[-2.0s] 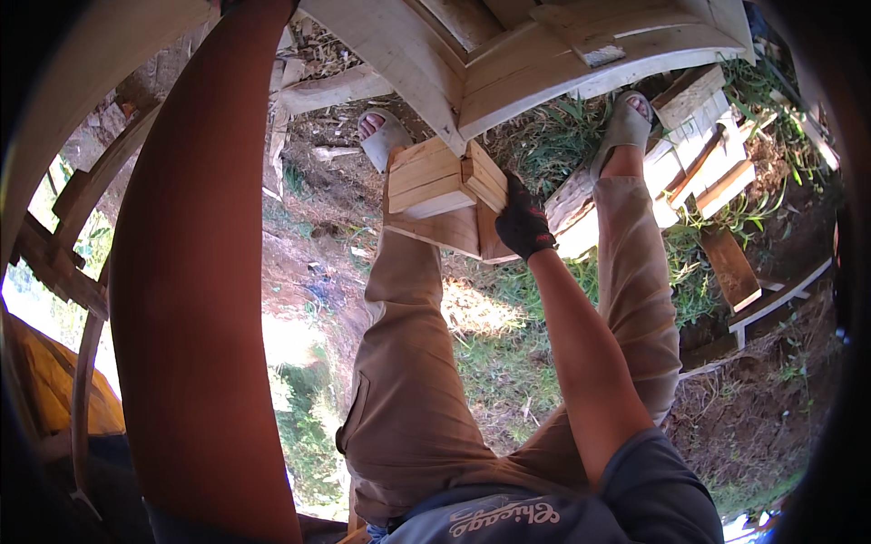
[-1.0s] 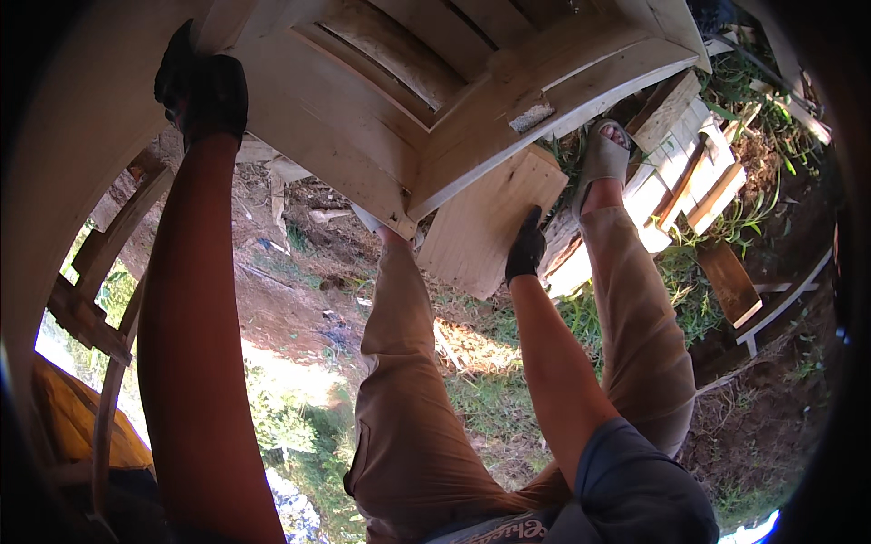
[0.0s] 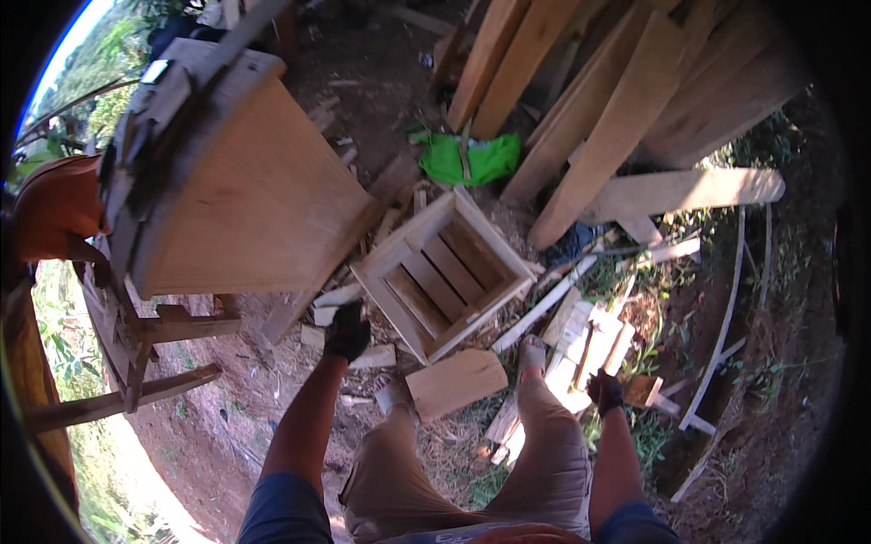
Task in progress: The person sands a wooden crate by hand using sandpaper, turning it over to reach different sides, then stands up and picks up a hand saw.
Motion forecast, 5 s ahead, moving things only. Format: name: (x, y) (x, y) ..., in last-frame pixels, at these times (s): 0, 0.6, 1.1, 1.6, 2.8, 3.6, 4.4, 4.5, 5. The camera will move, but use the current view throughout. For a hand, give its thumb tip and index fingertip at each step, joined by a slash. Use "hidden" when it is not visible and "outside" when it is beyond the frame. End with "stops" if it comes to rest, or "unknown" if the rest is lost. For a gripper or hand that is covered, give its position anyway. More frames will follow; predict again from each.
left hand: (366, 325)/(357, 303) (315, 504)/(312, 501) (416, 510)/(418, 512) (369, 526)/(377, 529) (283, 417)/(276, 392) outside (253, 425)/(258, 421) (250, 427)/(254, 424) (302, 492)/(307, 491)
right hand: (597, 379)/(597, 381) (613, 344)/(612, 360) (601, 263)/(604, 268) (633, 337)/(629, 349) (675, 411)/(666, 418) (394, 310)/(420, 293) (523, 409)/(524, 416) (499, 360)/(500, 370) (195, 248)/(178, 209)

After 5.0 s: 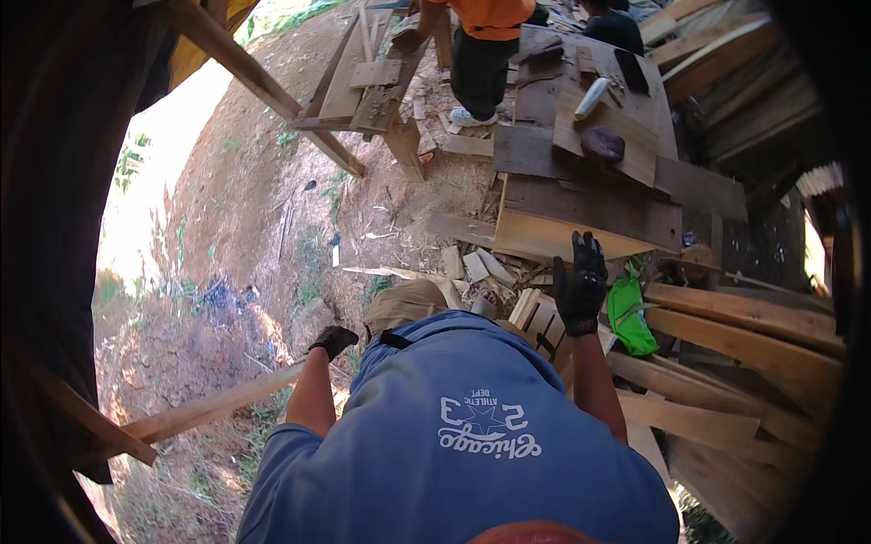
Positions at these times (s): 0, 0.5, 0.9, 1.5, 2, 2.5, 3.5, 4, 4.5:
hand saw with red handle: (382, 3) (382, 3) (382, 3) (382, 3) (382, 3) (382, 3) (393, 6) outside (392, 16)
left hand: (350, 343)/(350, 344) (362, 392)/(362, 395) (319, 302)/(322, 305) (328, 304)/(326, 310) (245, 144)/(250, 143) (197, 20)/(160, 38) (188, 23)/(156, 38) (184, 28)/(150, 45) (173, 41)/(139, 64)
right hand: (558, 261)/(577, 239) (536, 239)/(555, 203) (542, 236)/(567, 206) (474, 221)/(495, 212) (401, 79)/(404, 74) (396, 44)/(399, 45) (398, 14)/(404, 5) outside outside

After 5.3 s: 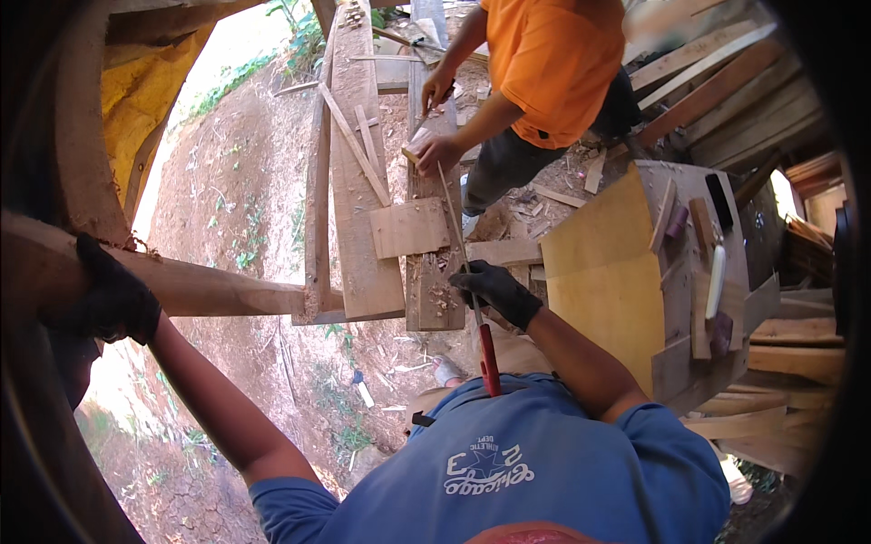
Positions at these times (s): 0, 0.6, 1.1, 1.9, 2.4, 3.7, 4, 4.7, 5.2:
hand saw with red handle: (470, 279) (394, 336) (377, 383) (381, 419) (397, 406) (356, 360) (321, 350) (350, 354) (314, 308)
left hand: (91, 222)/(39, 300) (384, 328)/(387, 304) (344, 361)/(343, 356) (358, 399)/(364, 398) (376, 408)/(388, 411) (331, 438)/(338, 441) (327, 446)/(334, 451) (262, 435)/(266, 439) (246, 399)/(251, 400)
right hand: (454, 279)/(457, 285) (407, 367)/(403, 337) (449, 410)/(446, 382) (420, 440)/(409, 424) (437, 402)/(429, 395) (369, 350)/(370, 343) (328, 351)/(327, 343) (348, 366)/(357, 359) (386, 385)/(385, 381)

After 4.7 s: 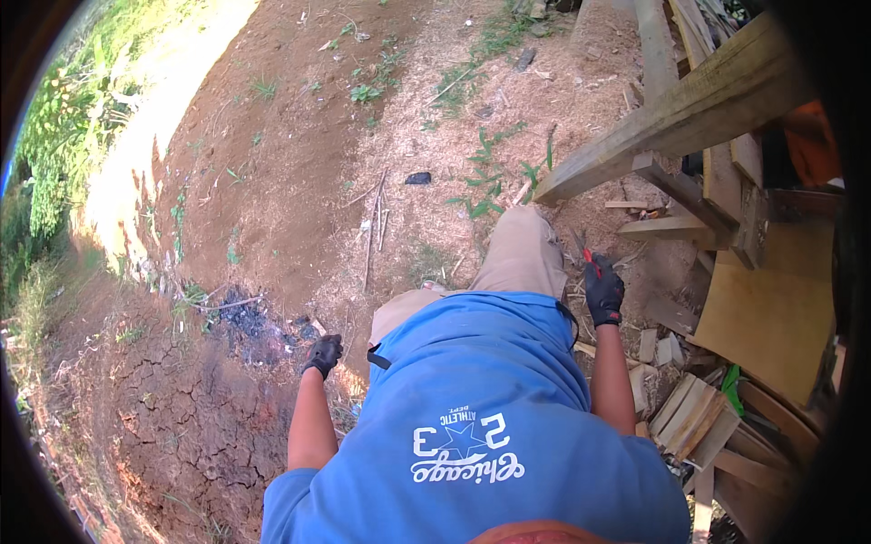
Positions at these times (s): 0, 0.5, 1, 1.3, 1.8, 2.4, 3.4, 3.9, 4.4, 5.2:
hand saw with red handle: (582, 249) (533, 167) (487, 107) (465, 137) (421, 45) outside outside outside (369, 4) (360, 9)
left hand: (344, 336)/(348, 343) (335, 271)/(338, 275) (343, 281)/(344, 292) (307, 225)/(308, 237) (271, 78)/(270, 90) outside outside (372, 27)/(368, 32) (373, 10)/(369, 15) (364, 10)/(359, 16)
right hand: (592, 264)/(596, 258) (567, 305)/(561, 300) (487, 112)/(493, 111) (471, 142)/(478, 139) (432, 169)/(445, 174) outside (464, 79)/(469, 82) outside unknown

